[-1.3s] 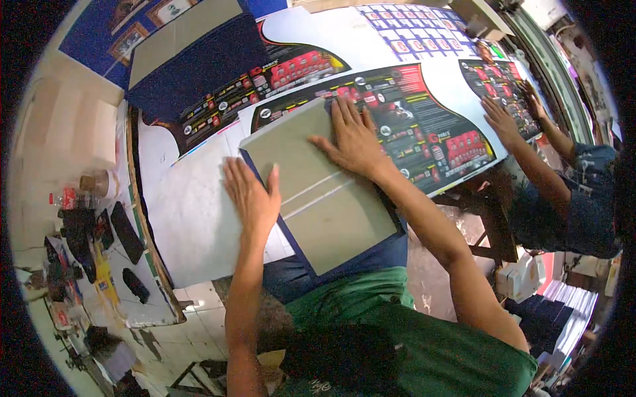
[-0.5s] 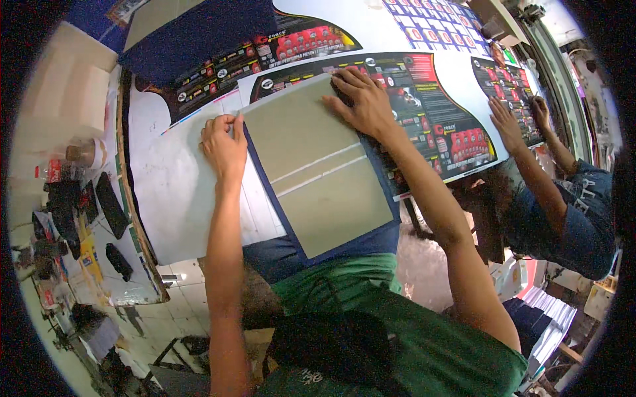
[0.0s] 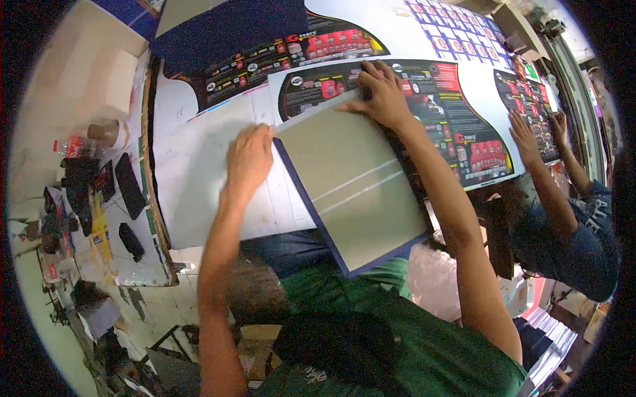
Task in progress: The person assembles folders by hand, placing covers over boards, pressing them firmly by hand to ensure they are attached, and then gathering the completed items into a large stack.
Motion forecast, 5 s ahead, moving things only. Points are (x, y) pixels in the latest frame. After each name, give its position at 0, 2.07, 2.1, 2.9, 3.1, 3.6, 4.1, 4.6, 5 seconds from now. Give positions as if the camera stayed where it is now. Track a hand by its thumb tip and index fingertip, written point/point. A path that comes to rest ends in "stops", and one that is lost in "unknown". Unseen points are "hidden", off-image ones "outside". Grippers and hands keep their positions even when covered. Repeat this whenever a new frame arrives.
single navy folder cover with grey board lining: (353, 186) (363, 196) (361, 194) (340, 137) (338, 139) (340, 143) (311, 112) outside outside
large stack of navy folder covers: (229, 30) (229, 30) (229, 30) (229, 30) (229, 30) (229, 30) (229, 30) (229, 30) (232, 7)
left hand: (269, 132)/(266, 129) (286, 165)/(282, 172) (281, 164)/(276, 170) (312, 157)/(287, 133) (312, 158)/(288, 134) (250, 165)/(234, 159) (235, 139)/(234, 146) (157, 17)/(150, 33) (155, 22)/(173, 26)
right hand: (341, 108)/(360, 82) (459, 209)/(445, 217) (464, 201)/(450, 212) (304, 114)/(321, 80) (309, 137)/(324, 101) (418, 138)/(428, 132) (393, 83)/(401, 100) outside outside

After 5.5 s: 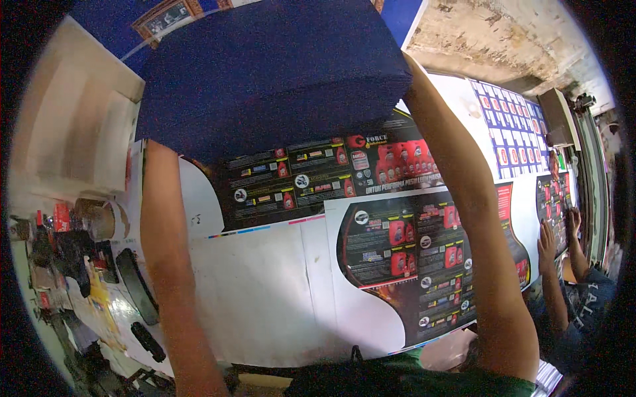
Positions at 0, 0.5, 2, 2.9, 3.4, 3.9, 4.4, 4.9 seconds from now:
single navy folder cover with grey board lining: (273, 55) (267, 64) (358, 182) (356, 371) (374, 360) (373, 323) (366, 316) (351, 302)
large stack of navy folder covers: (275, 91) (267, 95) (434, 390) outside outside (384, 340) (375, 305) (349, 327)
left hand: (166, 68)/(189, 71) (167, 72)/(186, 74) (200, 145)/(190, 112) (192, 268)/(179, 214) (204, 264)/(203, 224) (203, 263)/(199, 224) (187, 133)/(214, 136) (330, 139)/(292, 107)

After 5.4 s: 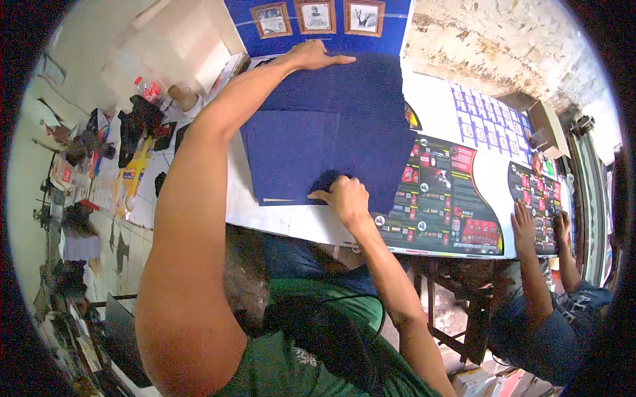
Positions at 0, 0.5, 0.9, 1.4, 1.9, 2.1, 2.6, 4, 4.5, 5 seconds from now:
large stack of navy folder covers: (328, 117) (328, 130) (328, 167) (329, 131) (327, 147) (332, 145) (332, 137) (336, 135) (335, 133) (339, 130)
left hand: (351, 66)/(319, 66) (356, 79)/(327, 70) (359, 90)/(330, 80) (355, 69)/(333, 74) (349, 87)/(343, 91) (358, 85)/(351, 91) (357, 79)/(338, 80) (355, 92)/(329, 65) stops
right hand: (313, 195)/(337, 195) (319, 208)/(338, 213) (326, 214)/(329, 196) (308, 190)/(332, 199) (306, 206)/(321, 201) (303, 202)/(326, 200) (302, 190)/(326, 198) (383, 209)/(441, 164) (387, 200)/(433, 159) (386, 192)/(422, 161)

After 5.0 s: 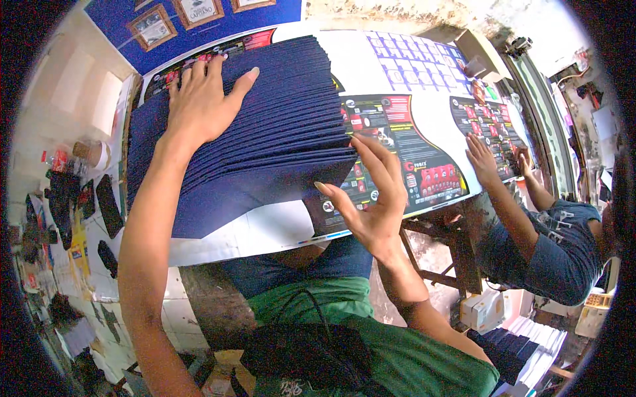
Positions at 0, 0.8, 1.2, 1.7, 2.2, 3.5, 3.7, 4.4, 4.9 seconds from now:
large stack of navy folder covers: (243, 131) (243, 132) (242, 133) (242, 133) (243, 133) (246, 122) (251, 117) stops
right hand: (323, 186)/(355, 137) (312, 198)/(340, 167) (308, 201)/(336, 167) (303, 196)/(339, 162) (300, 198)/(335, 154) (302, 204)/(333, 164) (306, 209)/(320, 165) (307, 204)/(331, 151) (305, 194)/(328, 148)

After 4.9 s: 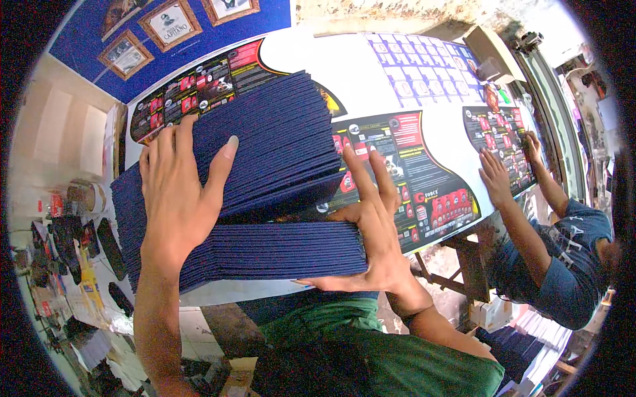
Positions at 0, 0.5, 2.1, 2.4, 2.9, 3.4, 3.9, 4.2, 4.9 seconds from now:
right hand: (307, 270)/(330, 218) (307, 270)/(331, 219) (305, 270)/(332, 197) (304, 269)/(330, 197) (305, 270)/(331, 195) (306, 269)/(329, 196) (307, 269)/(333, 193) (307, 267)/(330, 181) (311, 263)/(330, 176)

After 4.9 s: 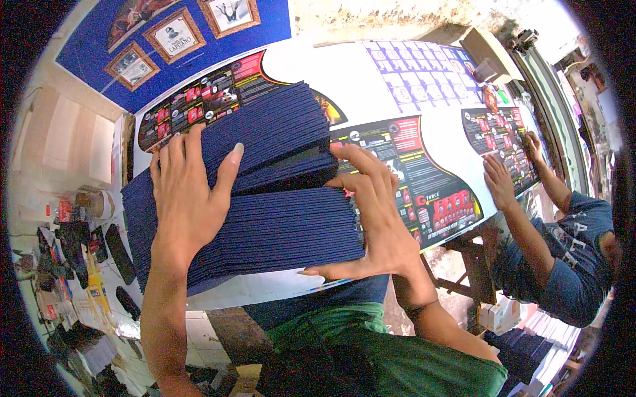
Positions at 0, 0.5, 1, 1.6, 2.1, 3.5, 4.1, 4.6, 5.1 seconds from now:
right hand: (314, 264)/(330, 179) (327, 286)/(330, 172) (323, 287)/(330, 170) (323, 281)/(327, 169) (337, 284)/(327, 167) (329, 274)/(330, 154) (355, 211)/(327, 151) (387, 175)/(325, 147) (380, 179)/(323, 148)

